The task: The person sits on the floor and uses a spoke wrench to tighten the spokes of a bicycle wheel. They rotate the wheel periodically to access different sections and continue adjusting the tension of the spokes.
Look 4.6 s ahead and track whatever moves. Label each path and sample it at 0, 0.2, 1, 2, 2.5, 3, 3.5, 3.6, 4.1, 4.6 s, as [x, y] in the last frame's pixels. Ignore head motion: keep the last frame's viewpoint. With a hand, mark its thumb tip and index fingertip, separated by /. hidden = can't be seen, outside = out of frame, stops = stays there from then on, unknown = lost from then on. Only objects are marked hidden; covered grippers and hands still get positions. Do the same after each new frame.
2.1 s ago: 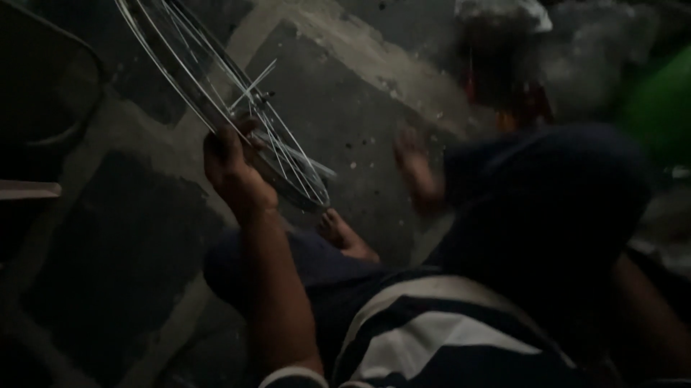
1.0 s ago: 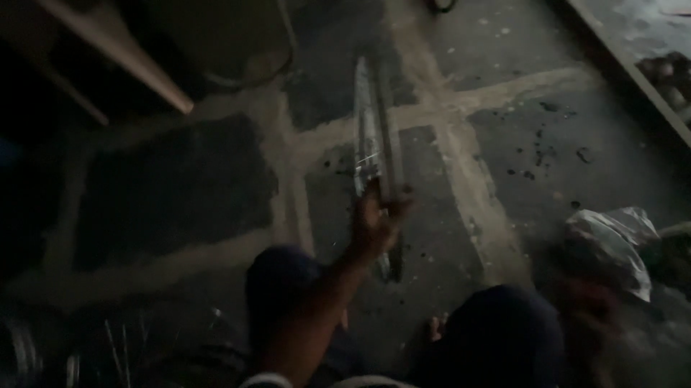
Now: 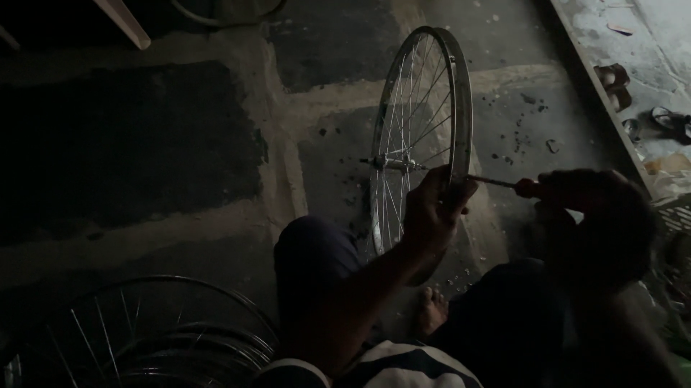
silver spoked bicycle wheel: [418, 157] [418, 158] [414, 159] [413, 159] [416, 159] [412, 159] [417, 159] [416, 158] [420, 157] [432, 174]
red-handled screwdriver: [533, 190] [534, 187] [519, 198] [527, 186] [522, 185] [521, 200] [518, 195] [517, 197] [525, 194] [548, 204]
left hand: [472, 186]/[464, 169] [473, 187]/[464, 172] [469, 186]/[464, 174] [468, 185]/[460, 171] [467, 186]/[462, 173] [467, 188]/[461, 173] [468, 191]/[462, 174] [468, 191]/[461, 173] [476, 192]/[461, 179] [460, 201]/[463, 188]
right hand: [536, 188]/[544, 182] [539, 182]/[541, 182] [517, 193]/[527, 190] [535, 183]/[573, 156] [517, 184]/[578, 157] [502, 200]/[558, 177] [512, 202]/[558, 170] [509, 205]/[572, 177] [512, 198]/[582, 171] [522, 209]/[601, 177]

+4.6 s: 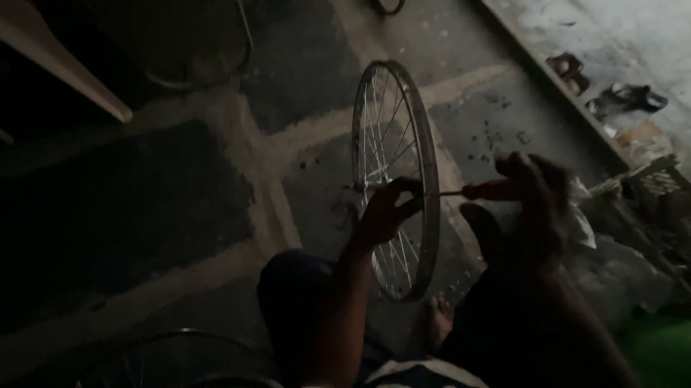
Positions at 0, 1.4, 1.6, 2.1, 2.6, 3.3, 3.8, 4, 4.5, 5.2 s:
silver spoked bicycle wheel: [394, 181] [398, 177] [401, 176] [398, 178] [393, 181] [387, 180] [384, 180] stops
red-handled screwdriver: [482, 192] [477, 194] [492, 156] hidden hidden hidden hidden hidden hidden hidden
left hand: [424, 202]/[426, 189] [421, 198]/[425, 190] [421, 199]/[427, 189] [419, 214]/[423, 206] [421, 210]/[422, 205] [417, 211]/[421, 202] [412, 207]/[422, 196] [412, 211]/[420, 202] [352, 176]/[352, 176] [352, 209]/[343, 207]
right hand: [466, 200]/[513, 161] [478, 183]/[518, 165] [524, 131]/[536, 113] [439, 114]/[455, 96] [410, 119]/[427, 97] [409, 120]/[423, 100] [406, 117]/[419, 97] [404, 117]/[418, 99] [398, 121]/[425, 92] [394, 128]/[418, 99]

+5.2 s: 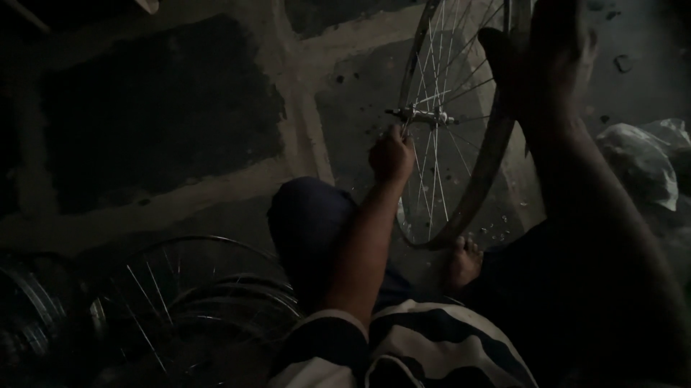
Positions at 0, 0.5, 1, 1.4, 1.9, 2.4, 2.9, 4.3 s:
silver spoked bicycle wheel: [449, 113] [445, 110] [452, 110] [467, 145] [444, 106] [379, 95] [382, 136] [426, 173]
left hand: [410, 139]/[400, 135] [402, 140]/[392, 122] [436, 171]/[426, 184] [454, 222]/[440, 216] [411, 197]/[423, 197] [319, 127]/[326, 142] [387, 192]/[390, 184] [478, 246]/[478, 238]
right hand: [484, 38]/outside [486, 41]/[517, 1] [483, 33]/[517, 1] [487, 50]/[556, 6] [551, 165]/[562, 154] [481, 291]/[491, 278] outside [615, 349]/[617, 328]

